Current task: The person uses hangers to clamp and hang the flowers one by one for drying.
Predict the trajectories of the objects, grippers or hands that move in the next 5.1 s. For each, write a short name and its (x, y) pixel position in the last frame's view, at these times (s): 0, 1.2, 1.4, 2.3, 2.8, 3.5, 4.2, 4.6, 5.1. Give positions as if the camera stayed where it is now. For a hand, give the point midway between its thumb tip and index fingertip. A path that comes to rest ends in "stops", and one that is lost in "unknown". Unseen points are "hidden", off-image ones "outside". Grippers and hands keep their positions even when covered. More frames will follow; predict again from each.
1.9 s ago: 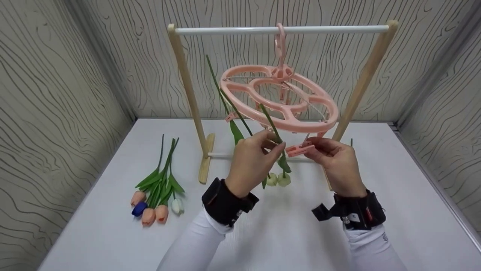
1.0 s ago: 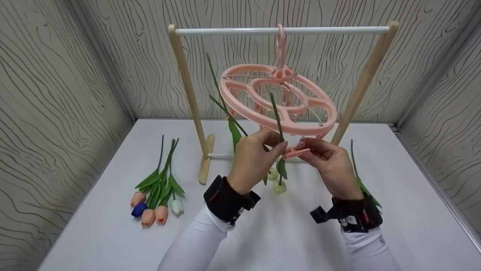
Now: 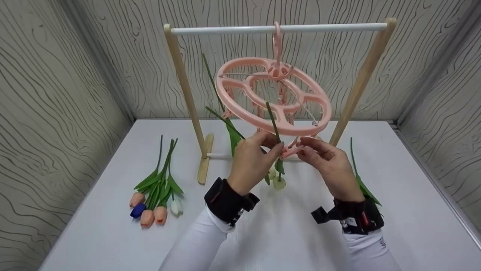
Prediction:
cream white tulip: (279, 145) (267, 149) stops
light blue tulip: (357, 177) (357, 177) (357, 177) (357, 177) (346, 170) (346, 148) (298, 115) (302, 138) (277, 144)
left hand: (288, 151) (263, 180) (260, 191) (259, 205) (263, 203) (288, 196) (280, 188) (279, 185) (280, 182)
right hand: (308, 151) (339, 168) (345, 172) (370, 182) (363, 185) (372, 171) (362, 164) (333, 175) (312, 186)

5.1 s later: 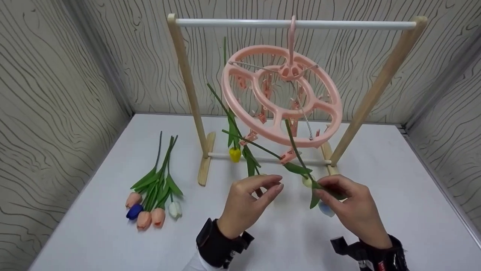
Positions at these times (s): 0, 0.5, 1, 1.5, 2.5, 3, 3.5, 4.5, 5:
light blue tulip: (304, 165) (294, 164) (291, 183) (301, 184) (295, 181) (301, 187) (313, 190) (295, 181) (282, 169)
left hand: (288, 190) (292, 187) (293, 192) (295, 194) (291, 191) (297, 194) (304, 190) (296, 185) (288, 174)
right hand: (320, 194) (315, 198) (308, 205) (310, 206) (339, 169) (329, 137) (320, 149) (331, 148) (315, 165)

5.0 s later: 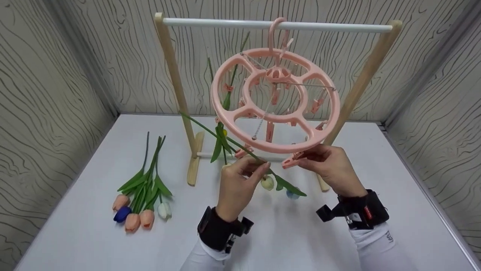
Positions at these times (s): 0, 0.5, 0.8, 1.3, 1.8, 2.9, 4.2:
right hand: (301, 161) (290, 167) (286, 169) (281, 167) (283, 168) (281, 167) (291, 160)

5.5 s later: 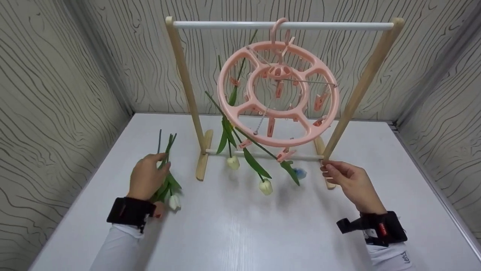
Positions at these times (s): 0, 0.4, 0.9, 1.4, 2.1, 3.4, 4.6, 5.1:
peach tulip: (156, 163) (156, 163) (154, 166) (154, 168) (141, 155) (258, 181) (304, 175) (305, 171)
left hand: (175, 166) (170, 177) (162, 168) (159, 178) (150, 159) (268, 197) (313, 188) (314, 184)
right hand: (329, 170) (334, 173) (352, 176) (355, 176) (355, 176) (322, 186) (309, 196) (329, 128)

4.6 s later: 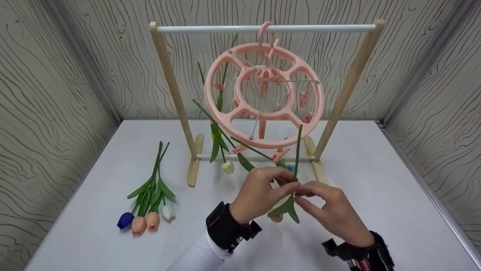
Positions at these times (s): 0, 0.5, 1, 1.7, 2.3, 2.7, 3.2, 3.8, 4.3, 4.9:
pink round clip hanger: (265, 93) (265, 93) (264, 94) (267, 96) (269, 100) (273, 100) (273, 101) (272, 102) (271, 102) (269, 99)
peach tulip: (295, 178) (295, 175) (291, 174) (276, 164) (270, 161) (270, 161) (270, 161) (270, 161) (269, 160) (264, 158)
left hand: (305, 190) (306, 186) (302, 185) (289, 173) (282, 169) (280, 169) (282, 170) (282, 170) (278, 168) (273, 167)
right hand: (302, 197) (318, 129) (314, 131) (315, 146) (313, 157) (311, 162) (307, 165) (302, 167) (294, 168) (288, 163)

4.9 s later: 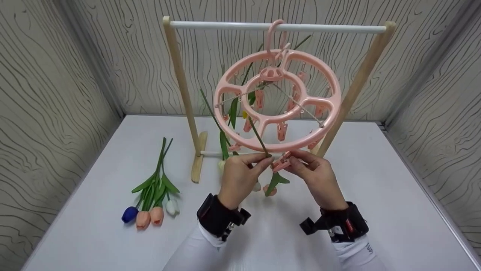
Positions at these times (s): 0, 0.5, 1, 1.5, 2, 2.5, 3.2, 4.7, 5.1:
peach tulip: (268, 156) (270, 157) (270, 157) (278, 154) stops
peach tulip: (154, 186) (154, 186) (154, 186) (154, 186) hidden hidden (154, 183) (261, 168) (277, 169)
left hand: (279, 164) (279, 165) (279, 167) (266, 170) (190, 164) (164, 168) (163, 177) (274, 180) (291, 185)
right hand: (294, 161) (301, 157) (313, 156) (323, 166) (335, 169) (336, 169) (339, 170) (333, 174) (308, 188)

